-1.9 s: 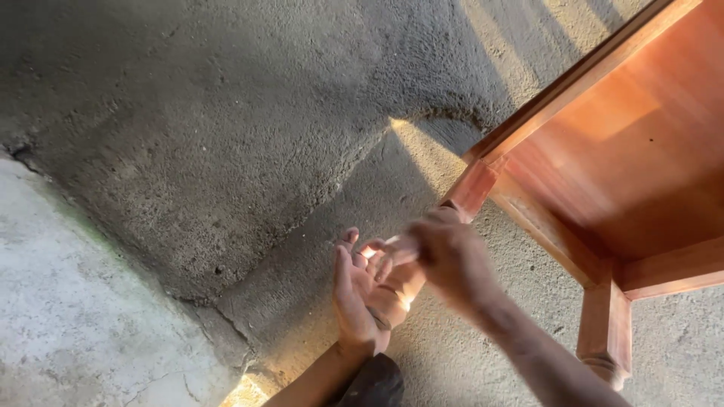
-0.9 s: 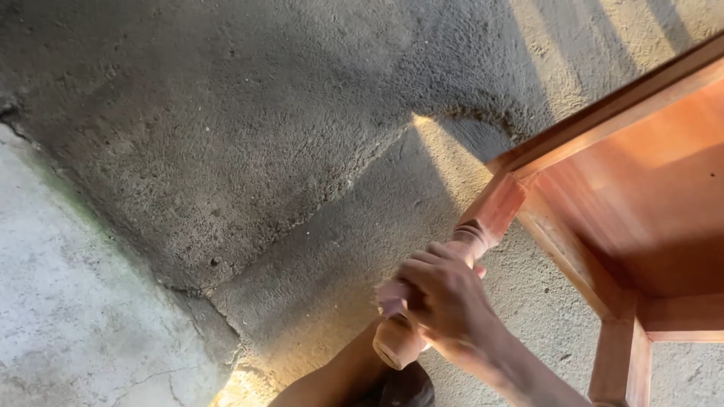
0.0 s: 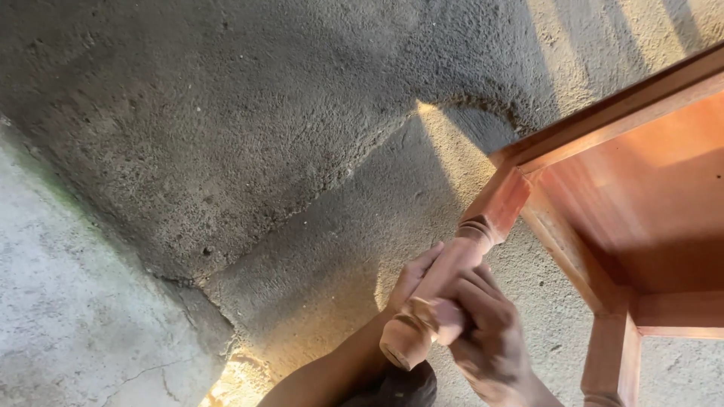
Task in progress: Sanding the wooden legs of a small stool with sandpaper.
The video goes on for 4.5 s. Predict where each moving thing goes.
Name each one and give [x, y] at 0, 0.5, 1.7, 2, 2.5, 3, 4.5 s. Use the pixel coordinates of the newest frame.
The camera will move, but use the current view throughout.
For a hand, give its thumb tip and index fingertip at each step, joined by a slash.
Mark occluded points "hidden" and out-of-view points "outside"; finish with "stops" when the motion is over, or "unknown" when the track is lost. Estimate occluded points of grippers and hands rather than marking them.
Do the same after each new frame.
folded piece of sandpaper: [445, 320] [456, 361] [456, 349] [462, 376] [460, 352] [508, 383] [500, 380]
left hand: [439, 246]/[468, 257] [403, 272]/[426, 238] [412, 273]/[406, 233] [421, 280]/[411, 238] [418, 283]/[416, 252] [491, 382]/[492, 360] [481, 374]/[484, 342]
right hand: [421, 314]/[434, 301] [441, 336]/[452, 347] [448, 344]/[452, 333] [443, 358]/[452, 342] [455, 365]/[456, 343] [502, 385]/[478, 352] outside/[523, 378]

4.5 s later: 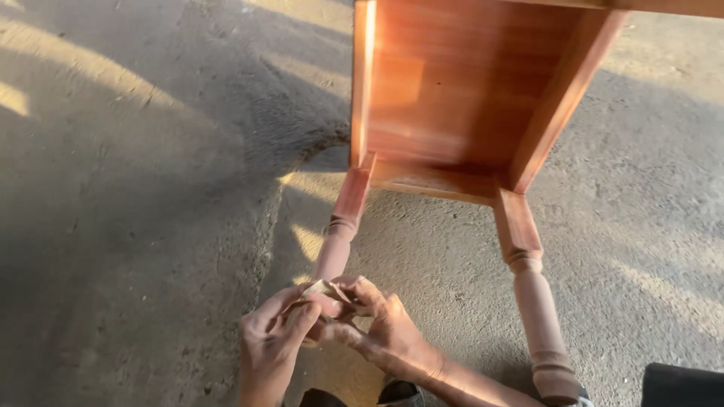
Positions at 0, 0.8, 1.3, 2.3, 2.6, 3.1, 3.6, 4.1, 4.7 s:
folded piece of sandpaper: [326, 298] [314, 338] [322, 324] [330, 305] [339, 311] [312, 298] [330, 313] [327, 305] [351, 313]
left hand: [316, 304]/[320, 286] [299, 345]/[296, 329] [292, 331]/[303, 313] [264, 298]/[250, 281] [260, 302]/[249, 284] [259, 302]/[248, 284] [256, 302]/[240, 284] [254, 309]/[240, 290] [249, 311]/[237, 292]
right hand: [325, 332]/[328, 287] [310, 362]/[324, 327] [333, 339]/[321, 321] [325, 314]/[323, 313] [330, 313]/[331, 312] [317, 305]/[317, 301] [323, 315]/[321, 311] [321, 310]/[320, 304] [349, 318]/[349, 315]

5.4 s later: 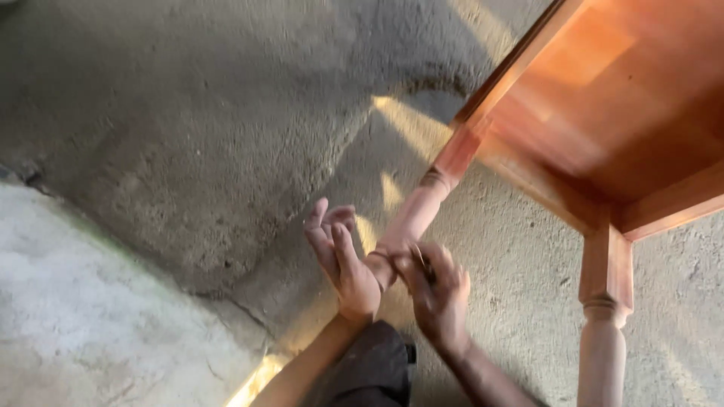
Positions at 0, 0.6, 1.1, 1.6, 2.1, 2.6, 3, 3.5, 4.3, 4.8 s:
folded piece of sandpaper: [414, 256] [393, 254] [364, 250] [391, 242] [372, 243] [404, 245] [410, 270] [401, 249] [399, 248] [409, 270]
left hand: [334, 234]/[324, 207] [310, 239]/[314, 202] [313, 245]/[311, 209] [312, 240]/[312, 205] [310, 242]/[310, 207] [317, 237]/[317, 206] stops
right hand: [400, 261]/[402, 262] [385, 253]/[384, 244] [364, 248]/[365, 245] [378, 244]/[379, 246] [370, 249]/[371, 244] [401, 257]/[398, 248] [405, 267]/[410, 277] [396, 255]/[405, 265] [395, 259]/[409, 269] [399, 266]/[410, 276]

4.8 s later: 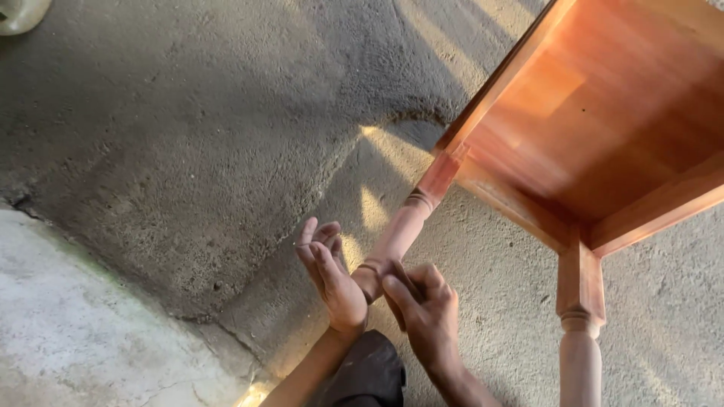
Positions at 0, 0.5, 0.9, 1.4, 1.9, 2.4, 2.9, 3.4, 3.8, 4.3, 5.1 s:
folded piece of sandpaper: [397, 276] [410, 292] [391, 256] [398, 271] [352, 260] [377, 250] [358, 248] [369, 242] [382, 261] [351, 256] [370, 262]
left hand: [311, 243]/[312, 217] [311, 241]/[313, 215] [314, 241]/[317, 216] [313, 242]/[317, 216] [298, 252]/[318, 223] [352, 246]/[390, 240] [341, 249]/[381, 241] [338, 254]/[380, 244] [336, 251]/[373, 245] [345, 246]/[379, 240] [338, 247]/[374, 243]
right hand: [387, 273]/[398, 283] [409, 297]/[403, 302] [388, 263]/[397, 264] [391, 269]/[393, 263] [351, 255]/[356, 254] [372, 254]/[377, 253] [362, 251]/[372, 257] [364, 254]/[374, 257] [378, 270]/[385, 270] [351, 257]/[367, 256] [364, 263]/[378, 266]

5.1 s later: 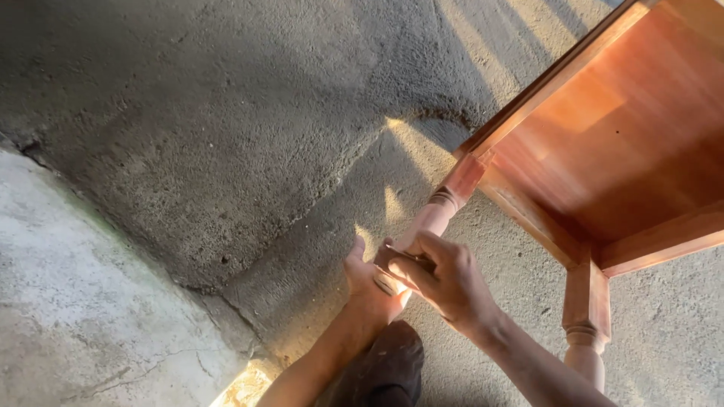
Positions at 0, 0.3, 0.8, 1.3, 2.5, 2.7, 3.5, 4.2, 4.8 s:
folded piece of sandpaper: [398, 259] [397, 263] [375, 247] [385, 256] [454, 251] [398, 237] [393, 237] [390, 239] [418, 254]
left hand: [359, 240]/[394, 241] [357, 240]/[399, 240] [359, 240]/[402, 240] [367, 239]/[395, 239] [344, 231]/[371, 225] [353, 236]/[345, 204] [361, 235]/[347, 208] [357, 237]/[344, 206] [353, 239]/[343, 208]
right hand: [394, 259]/[406, 264] [398, 261]/[404, 264] [376, 239]/[387, 243] [383, 255]/[398, 261] [441, 256]/[455, 269] [398, 245]/[414, 247] [391, 237]/[412, 239] [385, 240]/[406, 241] [402, 249]/[422, 252]

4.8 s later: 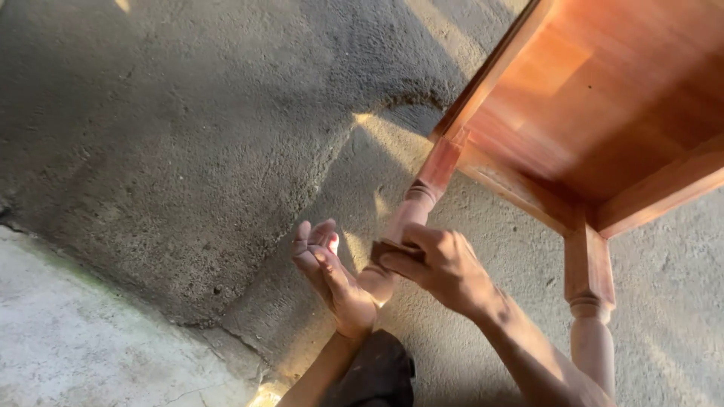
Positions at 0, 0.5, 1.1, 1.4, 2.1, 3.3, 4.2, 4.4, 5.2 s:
folded piece of sandpaper: [391, 252] [415, 280] [386, 234] [384, 227] [372, 248] [378, 255] [433, 193] [407, 219] [447, 179]
left hand: [316, 252]/[306, 218] [322, 244]/[313, 214] [323, 247]/[312, 218] [319, 243]/[312, 214] [319, 244]/[341, 225] [328, 240]/[344, 225] [387, 222]/[408, 209] [390, 216]/[419, 210] [436, 216]/[412, 161]
right hand: [373, 251]/[395, 249] [411, 280]/[411, 284] [387, 254]/[393, 246] [386, 250]/[386, 237] [361, 258]/[384, 260] [370, 261]/[392, 265] [422, 206]/[422, 209] [404, 219]/[404, 216] [457, 170]/[452, 167]

